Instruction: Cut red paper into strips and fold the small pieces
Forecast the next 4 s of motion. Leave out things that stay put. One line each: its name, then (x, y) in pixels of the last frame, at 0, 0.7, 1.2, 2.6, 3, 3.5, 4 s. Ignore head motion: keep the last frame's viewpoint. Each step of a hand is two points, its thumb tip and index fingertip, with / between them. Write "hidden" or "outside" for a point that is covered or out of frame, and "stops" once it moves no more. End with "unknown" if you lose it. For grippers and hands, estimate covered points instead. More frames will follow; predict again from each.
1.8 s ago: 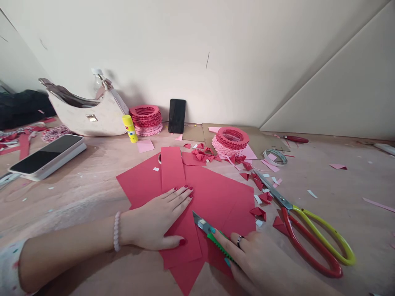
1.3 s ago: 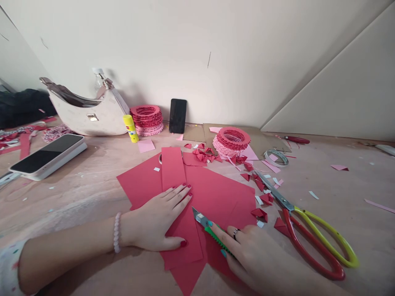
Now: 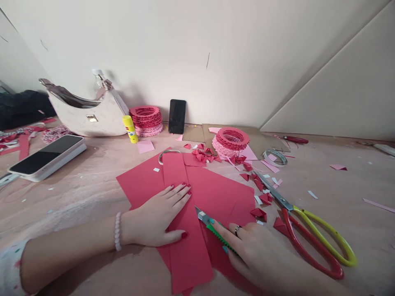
green utility knife: (214, 230) (213, 220) (216, 235) (212, 228) (211, 222) (209, 217) (210, 217)
folded red paper strip: (184, 217) (184, 217) (184, 228) hidden (183, 233) stops
left hand: (185, 236)/(192, 195) (184, 236)/(193, 196) (181, 259)/(197, 203) unknown
right hand: (230, 244)/(214, 224) (230, 235)/(214, 216) (234, 254)/(219, 231) (229, 242)/(213, 223) (227, 238)/(213, 220) (223, 230)/(210, 213) (225, 231)/(211, 214)

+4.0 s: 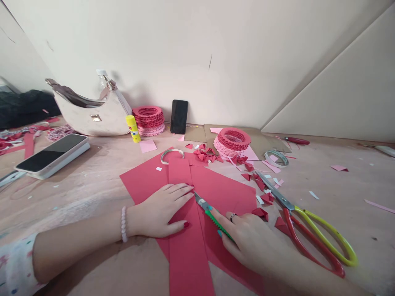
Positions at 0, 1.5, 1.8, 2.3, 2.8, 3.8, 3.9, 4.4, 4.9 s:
green utility knife: (212, 215) (210, 216) (208, 215) (208, 209) (212, 205) (211, 210) (210, 209) (208, 207) (206, 204)
left hand: (186, 224)/(196, 194) (188, 223)/(192, 188) (187, 223)/(192, 187) unknown
right hand: (227, 230)/(213, 213) (227, 228)/(210, 211) (224, 228)/(207, 209) (225, 224)/(211, 207) (231, 216)/(217, 200) (225, 219)/(209, 204) (224, 220)/(207, 204) (220, 219)/(205, 201) (219, 216)/(204, 199)

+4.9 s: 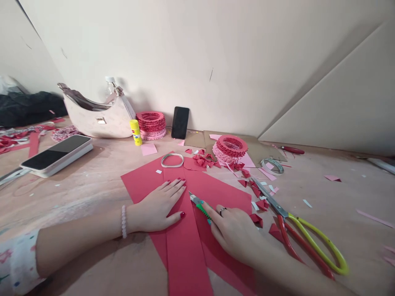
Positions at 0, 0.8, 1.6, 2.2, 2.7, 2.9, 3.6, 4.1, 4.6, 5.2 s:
green utility knife: (202, 208) (201, 205) (198, 199) (197, 196) (196, 197) (197, 199) (198, 199) (196, 203) (198, 200) (199, 196)
folded red paper strip: (183, 234) hidden (182, 231) (183, 230) (183, 230) (192, 229) (182, 224) stops
right hand: (215, 221)/(201, 203) (213, 218)/(201, 200) (210, 212)/(200, 196) (206, 207)/(197, 192) (207, 207)/(198, 192) (207, 208)/(197, 192) (207, 210)/(197, 193) (206, 213)/(195, 196) (206, 211)/(197, 194) (208, 207)/(199, 192)

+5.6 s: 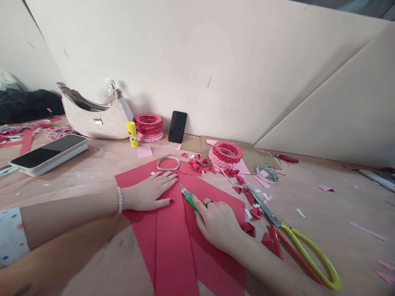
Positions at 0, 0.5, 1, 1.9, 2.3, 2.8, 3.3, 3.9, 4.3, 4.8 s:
green utility knife: (191, 201) (191, 200) (190, 198) (190, 199) (191, 198) (190, 196) (189, 194) (188, 194) (188, 191) (187, 190)
folded red paper strip: (172, 230) (172, 228) (172, 226) (179, 226) stops
left hand: (173, 201)/(179, 180) (179, 197)/(181, 177) (178, 197)/(180, 176) (174, 194)/(182, 176) (174, 194)/(181, 176) (175, 194)/(179, 175) (175, 194)/(178, 173) stops
right hand: (199, 211)/(191, 196) (199, 210)/(192, 195) (199, 208)/(192, 193) (199, 210)/(190, 194) (201, 209)/(192, 195) (200, 206)/(191, 192) (198, 204)/(189, 190) (199, 204)/(190, 191) (196, 200)/(188, 186) (195, 199)/(188, 185)

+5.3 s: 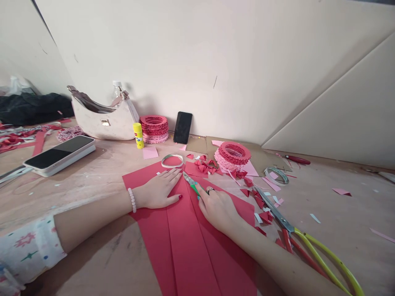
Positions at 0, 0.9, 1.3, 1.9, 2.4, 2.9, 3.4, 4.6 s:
green utility knife: (194, 186) (219, 185) stops
folded red paper strip: (186, 229) (188, 223) (199, 223) (200, 227) (195, 226) (185, 226) (142, 216) (121, 202)
large red paper sheet: (147, 176) (156, 210) (163, 236) (163, 236) (163, 236) (163, 236) (163, 236) (176, 223)
left hand: (181, 197)/(182, 174) (174, 172)/(180, 161) (182, 201)/(189, 183) (185, 207)/(184, 202) (187, 215)/(186, 200) (179, 210)/(187, 198) (173, 197)/(173, 190) (154, 164)/(159, 167)
right hand: (202, 197)/(196, 184) (194, 225)/(190, 200) (204, 208)/(199, 191) (207, 205)/(201, 193) (204, 207)/(199, 193) (199, 208)/(195, 195) (201, 207)/(195, 194) (202, 214)/(193, 202)

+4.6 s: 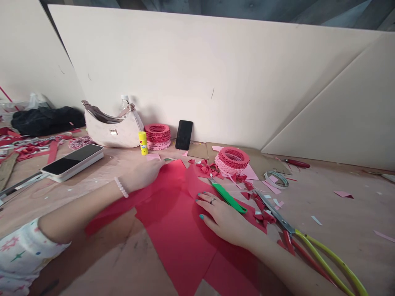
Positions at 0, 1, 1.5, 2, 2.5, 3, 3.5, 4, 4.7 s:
green utility knife: (226, 196) (218, 189) (221, 228) (227, 238) (225, 231) (226, 235) (226, 232) (226, 238) (222, 243)
folded red paper strip: (128, 204) (164, 197) (164, 196) (165, 195) (166, 193) (171, 192) (171, 193) (171, 192) (174, 193)
large red paper sheet: (180, 220) (189, 241) (189, 241) (189, 241) (189, 241) (189, 241) (189, 241) (187, 245) (182, 251)
left hand: (159, 169)/(163, 172) (186, 221)/(201, 204) (185, 220)/(201, 212) (180, 220)/(201, 214) (181, 227)/(206, 215) (181, 232)/(206, 217) (186, 234)/(208, 218) (189, 230)/(202, 205) (180, 243)/(206, 219)
right hand: (204, 216)/(195, 205) (225, 193)/(216, 181) (238, 235)/(211, 227) (243, 244)/(215, 232) (241, 237)/(215, 227) (241, 241)/(215, 229) (241, 239)/(217, 227) (246, 247)/(217, 234) (237, 254)/(210, 239)

